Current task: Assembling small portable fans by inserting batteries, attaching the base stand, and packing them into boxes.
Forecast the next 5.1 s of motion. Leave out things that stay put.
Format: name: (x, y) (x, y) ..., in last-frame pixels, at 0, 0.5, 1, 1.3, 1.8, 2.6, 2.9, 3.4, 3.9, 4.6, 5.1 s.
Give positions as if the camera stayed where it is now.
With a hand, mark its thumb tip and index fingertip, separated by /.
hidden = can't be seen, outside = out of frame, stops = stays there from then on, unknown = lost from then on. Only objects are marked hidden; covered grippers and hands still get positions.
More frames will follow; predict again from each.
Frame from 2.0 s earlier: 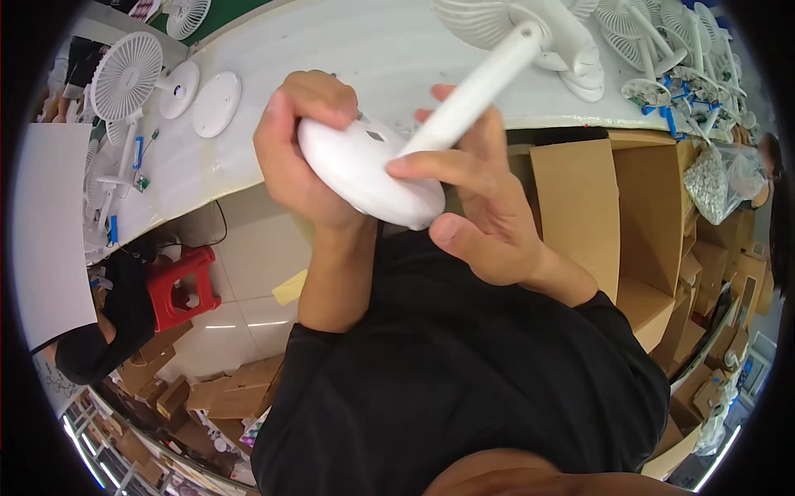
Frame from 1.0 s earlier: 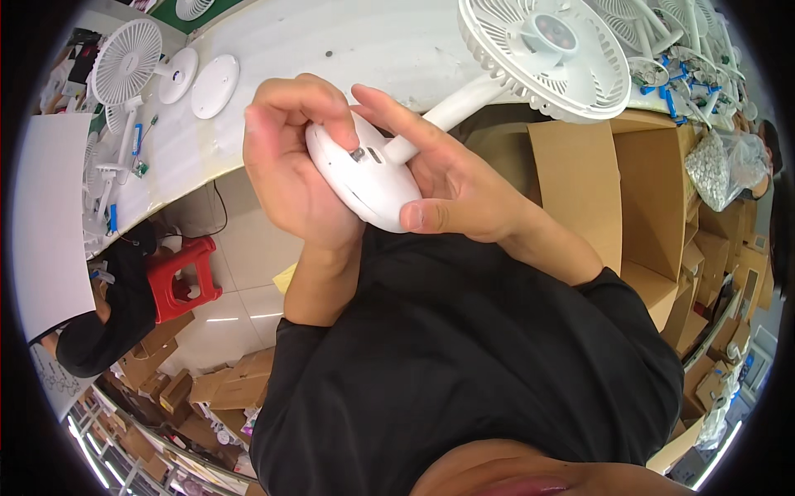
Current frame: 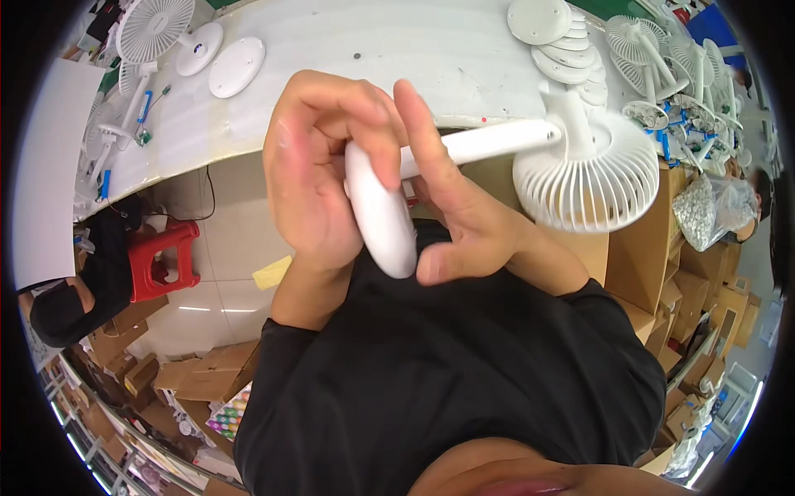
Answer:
white portable fan: (497, 143) outside outside outside stops
white portable fan: hidden outside outside outside outside outside (420, 7) (437, 13) (409, 28) outside (468, 11)
blue cylindrical battery: hidden hidden hidden hidden hidden (488, 89) (396, 115) (429, 111) (456, 112) (469, 85) (561, 63)
left hand: (275, 114)/(370, 126) outside (325, 1)/outside (329, 1)/outside (338, 0)/outside outside (390, 32)/outside (382, 17)/(373, 7) (387, 36)/(376, 15) (382, 21)/(369, 22) (404, 29)/(391, 27)
right hand: (393, 273)/(368, 102) (418, 57)/(417, 10) outside outside outside outside (427, 31)/(408, 8) (478, 15)/outside (414, 19)/(397, 14) (500, 69)/(505, 33) (534, 65)/(556, 42)

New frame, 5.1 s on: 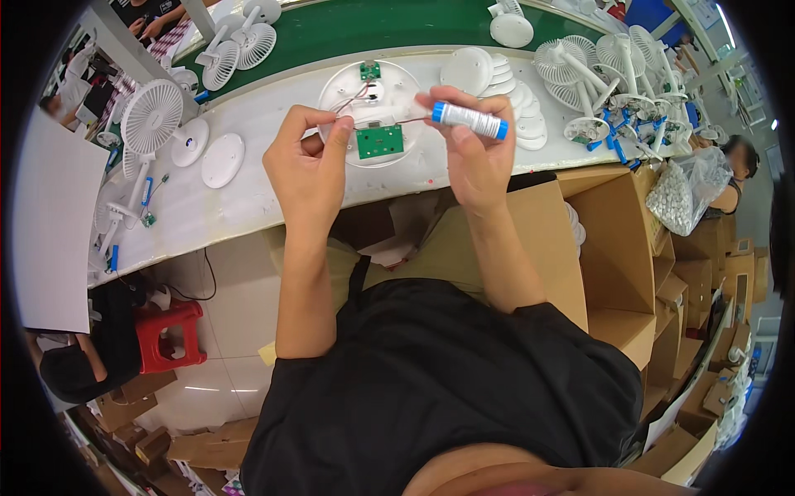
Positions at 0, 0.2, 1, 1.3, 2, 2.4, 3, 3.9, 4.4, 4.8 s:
white portable fan: (370, 112) (384, 115) (347, 103) (352, 104) (356, 133) (346, 129) (348, 147) (357, 183) (366, 182) (387, 192)
blue cylindrical battery: (470, 120) (442, 87) (348, 103) (352, 104) (356, 140) hidden hidden hidden hidden hidden
round white base cover: (466, 72) (466, 72) (466, 72) (463, 76) (486, 140) (386, 158) (368, 184) (371, 246) (379, 260) (394, 274)
left hand: (345, 125)/(336, 125) (359, 125)/(350, 125) (316, 111)/(309, 117) (307, 121)/(307, 109) (317, 159)/(295, 128) (326, 186)/(303, 155) (330, 214)/(310, 176) (343, 249)/(334, 207) (355, 259)/(350, 220) (369, 265)/(368, 228)
right hand: (447, 130)/(463, 103) (424, 115)/(437, 105) (410, 93)/(399, 73) (475, 59)/(479, 41) (497, 148)/(508, 110) (418, 158)/(431, 110) (392, 187)/(404, 141) (374, 245)/(366, 203) (380, 246)/(377, 219) (375, 251)/(370, 236)

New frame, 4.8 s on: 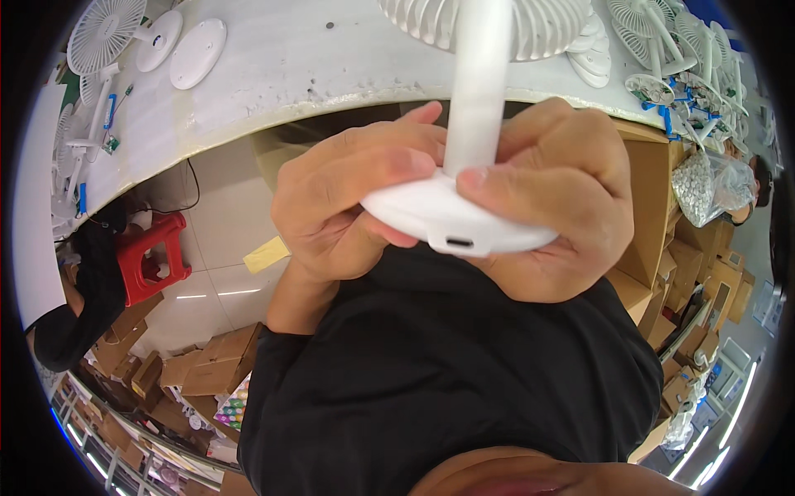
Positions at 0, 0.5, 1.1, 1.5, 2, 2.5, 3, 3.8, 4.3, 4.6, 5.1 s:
white portable fan: (475, 118) (490, 138) (460, 76) (447, 87) (431, 89) (440, 119) (458, 132) (472, 182) (489, 109) outside outside
round white base cover: (457, 238) (456, 282) (410, 199) (332, 170) (321, 170) (311, 199) (321, 226) (331, 230) (358, 224) outside outside
left hand: (428, 227)/(428, 165) (388, 217)/(423, 198) (295, 95)/(371, 96) (220, 120)/(286, 99) (217, 93)/(296, 97) (221, 114)/(313, 126) (239, 133)/(335, 146) (190, 221)/(263, 74) (215, 276)/(140, 127) outside outside
right hand: (439, 206)/(448, 191) (445, 228)/(460, 249) (423, 172)/(436, 157) (371, 181)/(342, 92) (366, 179)/(338, 73) (362, 224)/(328, 79) (357, 266)/(326, 80) (374, 252)/(435, 123) (360, 185)/(403, 96) outside outside

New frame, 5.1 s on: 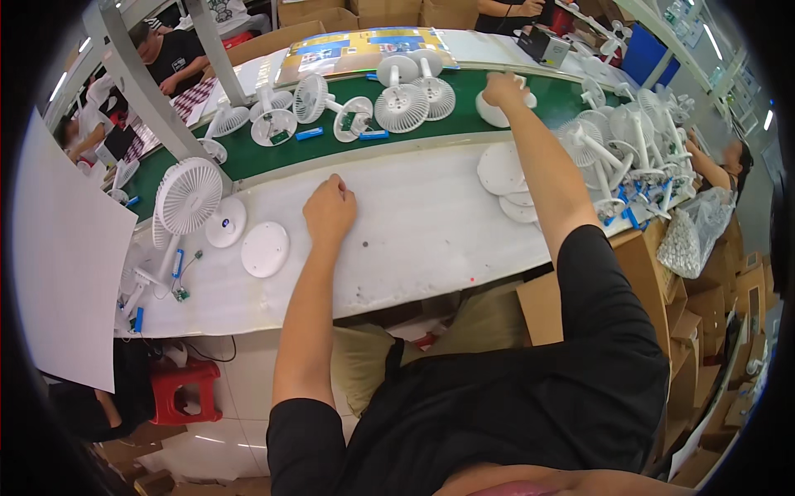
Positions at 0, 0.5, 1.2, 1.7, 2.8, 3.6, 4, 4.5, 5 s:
white portable fan: (504, 102) (532, 103) (532, 103) (532, 103) (532, 103) (532, 103) hidden hidden hidden
white portable fan: (432, 87) (394, 86) (420, 80) (416, 225) (456, 283) (441, 290) (444, 268) (442, 257) (437, 268)
white portable fan: (400, 97) (372, 106) (342, 132) stops
blue cylindrical battery: hidden hidden hidden (425, 284) (437, 325) (456, 333) (469, 313) (473, 335) (443, 260)
round white base cover: (496, 144) (525, 108) (525, 108) (525, 108) (525, 108) (525, 108) hidden hidden hidden
white fan with open base: (332, 109) (322, 112) (279, 147) stops
left hand: (341, 195)/(338, 195) (348, 206)/(343, 204) (338, 200)/(336, 198) (412, 250)/(389, 203) (446, 263)/(442, 262) (404, 272)/(407, 262) (396, 266)/(402, 263) (394, 265)/(398, 254) (406, 272)/(398, 277)
right hand: (483, 89)/(482, 79) (373, 83)/(378, 80) (432, 89)/(433, 54) (443, 236)/(420, 205) (457, 245)/(452, 238) (431, 249)/(427, 242) (478, 240)/(483, 223) (484, 327)/(470, 305) (466, 258)/(463, 244)

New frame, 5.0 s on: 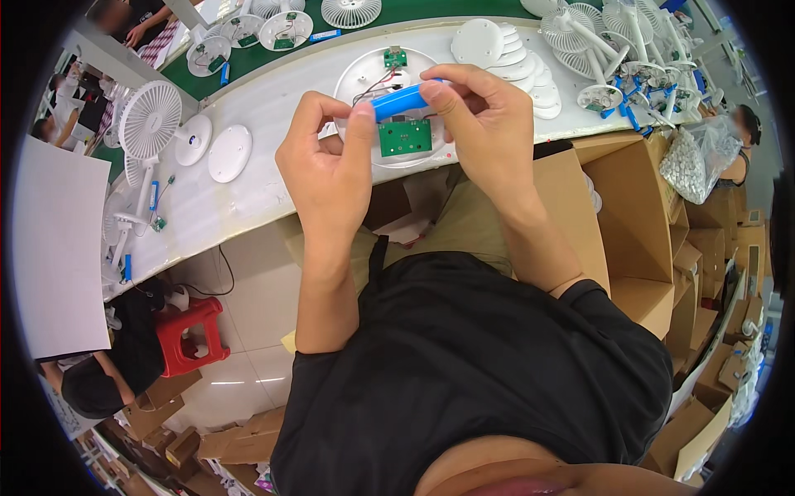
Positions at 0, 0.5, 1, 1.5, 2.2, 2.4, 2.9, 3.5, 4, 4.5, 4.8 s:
white portable fan: (393, 107) (373, 99) (373, 103) (372, 108) (369, 150) (379, 157) (394, 175) (391, 170) (405, 151) (391, 174) (391, 176)
blue cylindrical battery: (400, 100) (375, 98) (374, 100) hidden hidden hidden hidden hidden hidden hidden hidden
round white base cover: (477, 43) (477, 43) (489, 72) (419, 141) (384, 178) (391, 188) (405, 223) (402, 238) (344, 204) (332, 225) (350, 249)
left hand: (358, 115)/(351, 123) (338, 101)/(329, 116) (321, 120)/(310, 93) (341, 165)/(316, 131) (363, 211)/(342, 171) (370, 224)/(348, 183) (393, 237)/(376, 199) (394, 230)/(381, 208) (247, 169)/(302, 167) (256, 175)/(310, 173) (290, 213)/(342, 209)
right hand: (427, 98)/(423, 84) (434, 58)/(428, 49) (480, 58)/(468, 39) (459, 134)/(455, 75) (416, 190)/(403, 123) (406, 214)/(389, 149) (417, 229)/(404, 191) (396, 210)/(392, 211) (374, 228)/(351, 177) (377, 248)/(340, 168) (373, 258)/(327, 189)

